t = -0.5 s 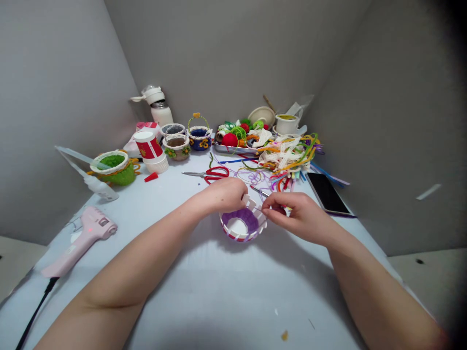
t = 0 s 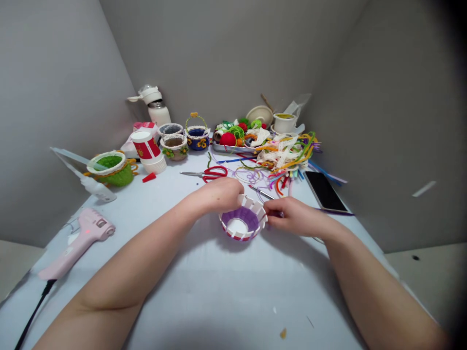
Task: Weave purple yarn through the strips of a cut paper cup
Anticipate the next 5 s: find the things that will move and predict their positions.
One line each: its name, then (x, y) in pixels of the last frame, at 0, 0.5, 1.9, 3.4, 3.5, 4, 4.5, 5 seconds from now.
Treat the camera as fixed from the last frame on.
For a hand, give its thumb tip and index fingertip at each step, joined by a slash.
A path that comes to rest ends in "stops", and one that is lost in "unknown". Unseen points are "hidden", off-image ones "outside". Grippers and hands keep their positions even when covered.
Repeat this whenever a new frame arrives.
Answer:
purple yarn strand: (264, 213) (255, 181) (255, 178) (258, 203) (257, 203) (266, 212) (252, 178) (261, 205)
left hand: (237, 203)/(236, 205) (246, 210)/(244, 209) (236, 203)/(236, 206) (245, 202)/(242, 206) (246, 202)/(243, 205) (244, 201)/(242, 206) (246, 211)/(248, 208) (244, 201)/(244, 206)
right hand: (268, 220)/(267, 226) (251, 214)/(249, 217) (260, 215)/(263, 222) (264, 202)/(264, 208) (262, 203)/(262, 209) (274, 211)/(273, 218) (256, 219)/(256, 225) (264, 209)/(264, 215)

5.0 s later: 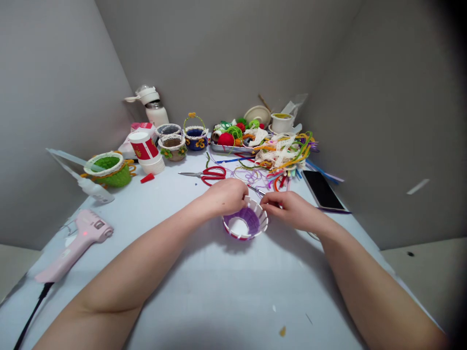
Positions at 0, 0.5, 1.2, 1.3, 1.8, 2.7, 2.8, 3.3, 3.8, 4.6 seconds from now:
purple yarn strand: (260, 204) (263, 203) (255, 207) (254, 209) (267, 211) (252, 178) (253, 178) (260, 205) (259, 209) (252, 179)
left hand: (243, 200)/(242, 205) (244, 202)/(242, 207) (246, 201)/(243, 206) (246, 201)/(242, 206) (244, 201)/(241, 206) (246, 206)/(248, 206) (245, 204)/(245, 207) (248, 203)/(244, 209) (248, 204)/(244, 208) (250, 211)/(250, 206)
right hand: (263, 208)/(262, 215) (267, 202)/(268, 208) (261, 209)/(258, 213) (260, 212)/(259, 217) (275, 211)/(272, 217) (255, 212)/(254, 217) (259, 209)/(257, 216) (264, 203)/(265, 209) (265, 210)/(265, 215) (255, 216)/(255, 222)

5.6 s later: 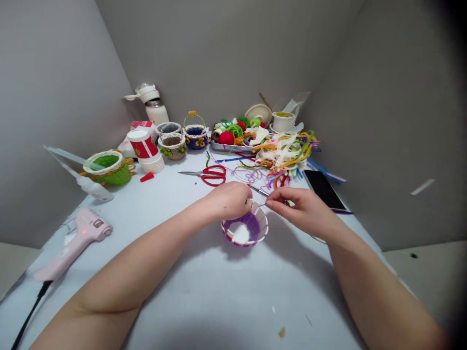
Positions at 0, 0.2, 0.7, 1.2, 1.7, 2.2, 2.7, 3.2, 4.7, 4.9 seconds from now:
purple yarn strand: (261, 205) (257, 207) (268, 213) (254, 178) (259, 205) (260, 204) (266, 206) (253, 178) (265, 207) (252, 177)
left hand: (248, 206)/(246, 210) (250, 205)/(245, 210) (247, 202)/(244, 208) (245, 207)/(244, 206) (241, 205)/(244, 209) (244, 204)/(245, 209) (240, 204)/(242, 209) (248, 211)/(249, 207) (238, 200)/(237, 206) (240, 204)/(240, 205)
right hand: (268, 203)/(268, 210) (262, 206)/(262, 211) (273, 214)/(274, 219) (257, 216)/(257, 219) (262, 208)/(260, 213) (264, 201)/(266, 207) (273, 204)/(275, 209) (257, 215)/(256, 219) (266, 210)/(266, 216) (257, 213)/(257, 219)

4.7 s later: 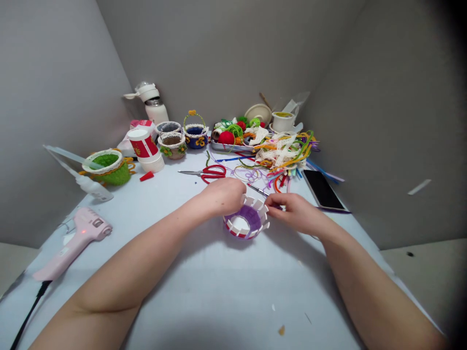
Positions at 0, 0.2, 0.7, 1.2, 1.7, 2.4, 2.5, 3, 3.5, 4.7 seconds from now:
cut paper cup woven with purple yarn: (246, 218) (246, 220) (243, 220) (244, 221) (243, 221) (248, 217) (247, 215) (242, 217) (232, 211) (232, 218)
purple yarn strand: (265, 206) (252, 176) (260, 204) (263, 202) (258, 209) (252, 176) (252, 177) (252, 175) (249, 174) (242, 195)
left hand: (238, 199)/(237, 205) (240, 204)/(240, 204) (243, 200)/(241, 204) (244, 200)/(241, 202) (245, 199)/(240, 203) (238, 199)/(237, 204) (239, 199)/(236, 201) (241, 199)/(242, 201) (225, 197)/(228, 197) (236, 198)/(234, 202)
right hand: (266, 210)/(266, 216) (256, 213)/(256, 218) (264, 203)/(263, 207) (269, 200)/(270, 206) (263, 209)/(262, 214) (259, 211)/(258, 217) (256, 208)/(254, 213) (249, 205)/(250, 211) (240, 200)/(239, 205) (246, 195)/(245, 199)

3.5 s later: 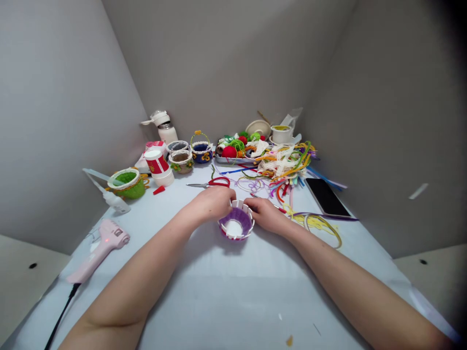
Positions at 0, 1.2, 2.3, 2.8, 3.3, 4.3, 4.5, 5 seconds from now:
cut paper cup woven with purple yarn: (236, 221) (235, 227) (240, 232) stops
purple yarn strand: (250, 186) (243, 205) (246, 188) (251, 215) (248, 214) (245, 221) (252, 217) (247, 187)
left hand: (228, 207)/(231, 208) (238, 208)/(237, 212) (238, 217)/(240, 212) (238, 213)/(237, 218) (239, 213)/(238, 218) (239, 215)/(236, 218) (239, 213)/(236, 218) (237, 217)/(240, 218)
right hand: (243, 210)/(242, 215) (247, 205)/(246, 209) (245, 219)/(249, 226) (255, 216)/(253, 220) (252, 213)/(253, 219) (249, 224)/(253, 230) (257, 217)/(256, 222) (261, 227)/(262, 233)

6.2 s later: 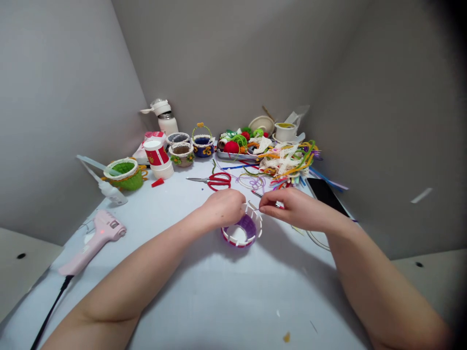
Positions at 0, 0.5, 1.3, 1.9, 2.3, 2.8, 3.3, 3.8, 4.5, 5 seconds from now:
purple yarn strand: (258, 209) (249, 210) (262, 215) (252, 184) (257, 213) (252, 210) (248, 212) (261, 212) (253, 183) (253, 183)
right hand: (263, 209)/(262, 216) (252, 211)/(252, 216) (268, 220)/(266, 226) (252, 217)/(250, 223) (266, 215)/(261, 219) (257, 210)/(260, 216) (251, 213)/(253, 219) (273, 212)/(269, 218) (259, 223)/(258, 227) (256, 218)/(256, 223)

